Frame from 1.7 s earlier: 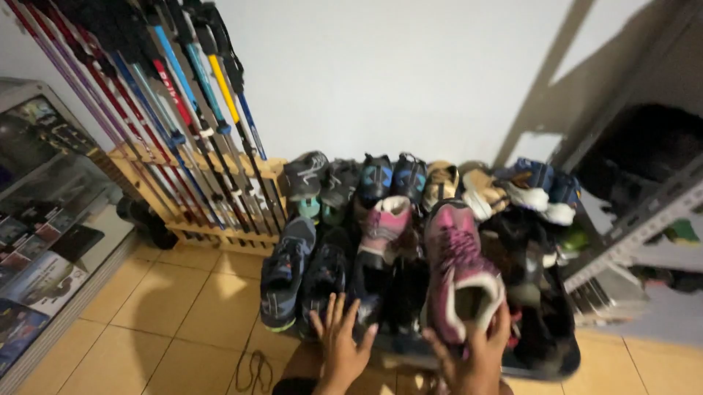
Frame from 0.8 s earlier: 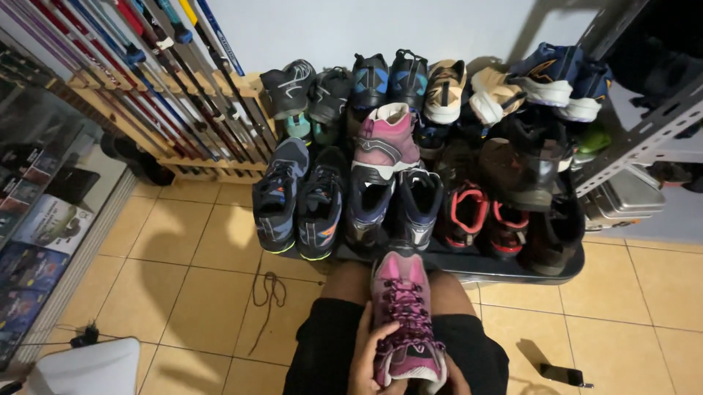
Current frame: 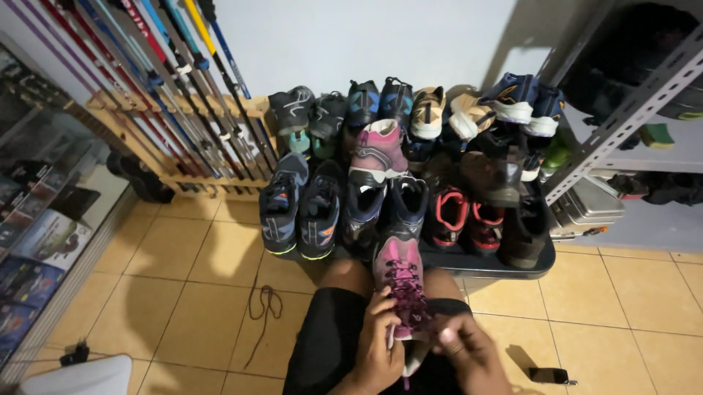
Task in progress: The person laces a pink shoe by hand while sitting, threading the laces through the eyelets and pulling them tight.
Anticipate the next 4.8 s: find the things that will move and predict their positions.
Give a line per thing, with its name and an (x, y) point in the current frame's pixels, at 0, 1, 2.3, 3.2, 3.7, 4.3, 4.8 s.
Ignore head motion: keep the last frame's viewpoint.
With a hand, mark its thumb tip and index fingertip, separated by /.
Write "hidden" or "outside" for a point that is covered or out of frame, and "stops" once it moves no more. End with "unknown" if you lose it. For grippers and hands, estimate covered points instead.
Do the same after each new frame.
pink hiking shoe: (402, 298) (400, 315) (400, 317) (405, 320) (404, 317) (404, 318) (407, 313)
pink and black shoelace: (406, 291) (400, 304) (403, 307) (404, 305) (406, 306) (408, 308) (410, 300)
left hand: (389, 334)/(398, 327) (315, 306)/(299, 295) (382, 343)/(374, 332) (397, 353)/(388, 336) (393, 352)/(387, 331) (392, 353)/(385, 331) (392, 354)/(384, 336)
right hand: (443, 334)/(442, 340) (429, 329)/(429, 321) (458, 342)/(455, 328) (412, 342)/(411, 341) (425, 375)/(425, 352) (452, 390)/(454, 382) (430, 341)/(432, 343)

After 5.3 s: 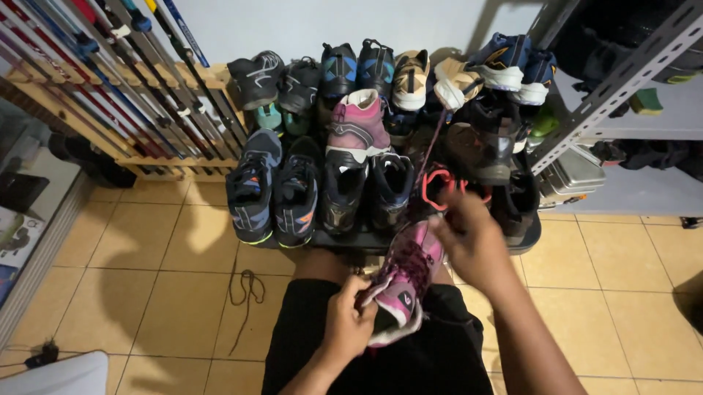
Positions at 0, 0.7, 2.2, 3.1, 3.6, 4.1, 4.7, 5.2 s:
pink hiking shoe: (403, 281) (402, 287) (379, 296) (382, 292) (383, 297) (376, 297) (382, 286) (385, 287)
pink and black shoelace: (415, 255) (398, 271) (399, 299) (402, 293) (400, 297) (395, 299) (399, 286) (401, 285)
left hand: (368, 305)/(370, 294) (376, 323)/(382, 287) (336, 278)/(375, 264) (342, 272)/(369, 261) (346, 286)/(373, 273) (335, 286)/(375, 267) (342, 271)/(373, 257) (347, 275)/(373, 260)
right hand: (437, 235)/(436, 212) (403, 289)/(406, 288) (421, 309)/(428, 300) (443, 269)/(444, 257) (449, 258)/(458, 238) (419, 263)/(415, 262) (381, 311)/(386, 326) (384, 308)/(387, 313)

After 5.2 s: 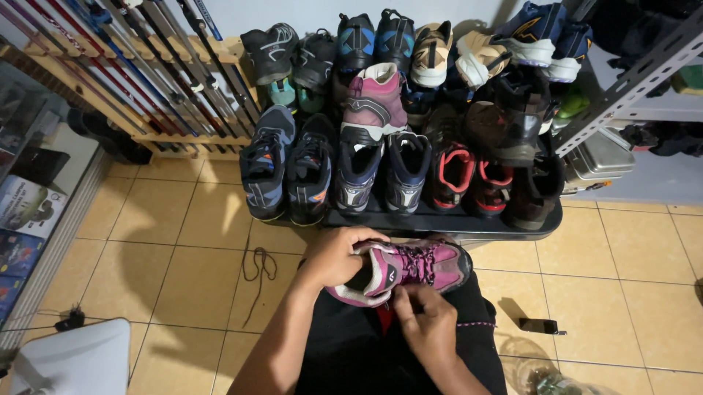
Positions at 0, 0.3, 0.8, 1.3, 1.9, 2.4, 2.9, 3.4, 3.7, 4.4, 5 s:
pink hiking shoe: (400, 271) (400, 272) (398, 273) (398, 273) (398, 272) (399, 281) stops
pink and black shoelace: (416, 269) (416, 265) (415, 269) (419, 275) (420, 268) (416, 278) (409, 287) (410, 287) (411, 278) stops
left hand: (360, 257)/(388, 242) (361, 257)/(388, 243) (355, 259)/(390, 244) (353, 256)/(390, 241) (356, 257)/(391, 241) (355, 266)/(392, 254) (360, 273)/(391, 255) (359, 268)/(388, 253) stops
right hand: (398, 292)/(401, 296) (401, 292)/(405, 286) (417, 281)/(421, 286) (437, 290)/(446, 278) (479, 263)/(485, 260) (439, 269)/(439, 254) (407, 268)/(400, 255) (412, 260)/(403, 246) (424, 245)/(418, 238) (449, 233)/(445, 224) (444, 233)/(439, 225)

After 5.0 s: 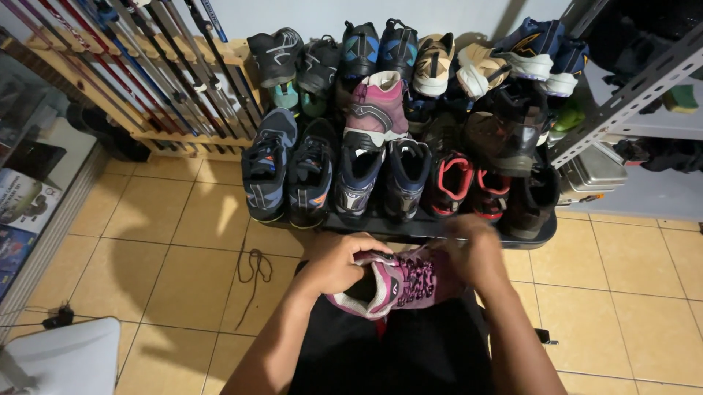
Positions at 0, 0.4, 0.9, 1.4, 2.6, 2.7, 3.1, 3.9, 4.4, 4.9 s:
pink and black shoelace: (417, 280) (410, 284) (409, 280) (419, 265) (417, 269) (417, 271) (406, 284) (416, 278) (400, 288) (409, 282)
left hand: (365, 269)/(389, 254) (361, 267)/(388, 252) (357, 261)/(386, 248) (356, 255)/(391, 244) (358, 250)/(389, 240) (353, 259)/(391, 248) (355, 269)/(392, 258) stops
right hand: (446, 238)/(443, 230) (407, 265)/(396, 251) (422, 270)/(425, 267) (401, 304)/(401, 303) (408, 333)/(411, 331) (430, 295)/(425, 283) (421, 273)/(403, 255) (463, 269)/(462, 261) (414, 270)/(399, 255) (431, 265)/(422, 249)

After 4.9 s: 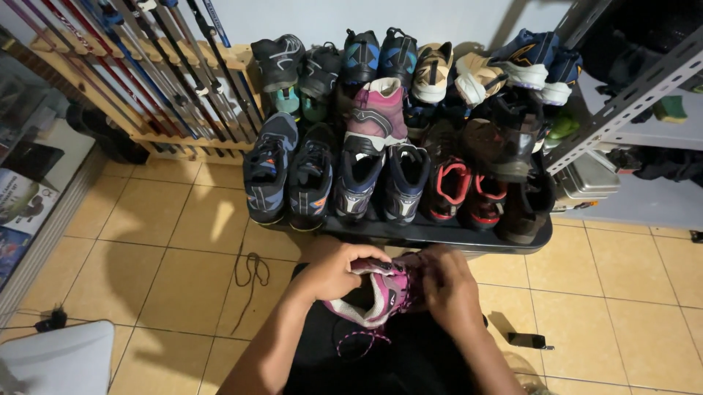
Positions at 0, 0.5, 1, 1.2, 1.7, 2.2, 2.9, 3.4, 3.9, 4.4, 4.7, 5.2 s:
pink hiking shoe: (391, 291) (392, 288) (383, 285) (383, 285) (391, 279) (388, 279) (388, 277) (390, 276) (389, 277) (392, 277) (391, 279) (389, 283)
pink and black shoelace: (410, 287) (414, 286) (401, 286) (400, 289) (410, 279) (412, 276) (411, 272) (414, 272) (410, 274) (412, 275) (413, 276) (411, 285)
left hand: (353, 278)/(390, 263) (350, 279)/(385, 265) (351, 277)/(380, 257) (353, 276)/(381, 259) (353, 269)/(385, 253) (348, 266)/(388, 254) (347, 263)/(390, 251) (350, 262)/(389, 250) (347, 261)/(388, 249) (346, 261)/(388, 251) (346, 264)/(385, 252) (355, 273)/(383, 255)
right hand: (431, 270)/(422, 254) (454, 260)/(456, 259) (405, 275)/(401, 261) (403, 268)/(402, 261) (442, 266)/(447, 257) (423, 276)/(421, 277) (415, 282)/(414, 275) (420, 281)/(419, 274) (428, 268)/(425, 261) (436, 333)/(445, 332) (454, 282)/(484, 294) (415, 268)/(410, 252)

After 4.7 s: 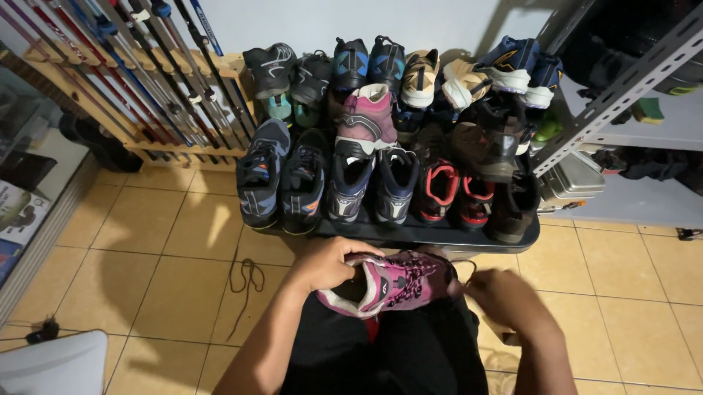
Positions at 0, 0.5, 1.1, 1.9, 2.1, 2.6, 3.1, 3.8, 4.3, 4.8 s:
pink hiking shoe: (388, 284) (386, 288) (387, 285) (383, 287) (382, 287) (379, 283) (384, 281) (382, 263) (384, 255) (386, 264)
pink and black shoelace: (410, 281) (408, 289) (408, 284) (402, 286) (402, 286) (405, 288) (412, 276) (411, 273) (396, 245) (408, 268)
left hand: (343, 270)/(382, 257) (352, 278)/(380, 260) (353, 277)/(381, 259) (351, 278)/(379, 257) (351, 278)/(378, 257) (340, 268)/(380, 256) (343, 266)/(383, 254) (341, 262)/(370, 239) (345, 275)/(368, 242) (352, 272)/(373, 244)
right hand: (451, 286)/(480, 297) (412, 272)/(407, 257) (424, 265)/(414, 252) (418, 270)/(410, 254) (414, 265)/(403, 258) (434, 291)/(416, 263) (421, 342)/(416, 336) (461, 335)/(463, 339) (405, 267)/(404, 260) (422, 254)/(421, 258)

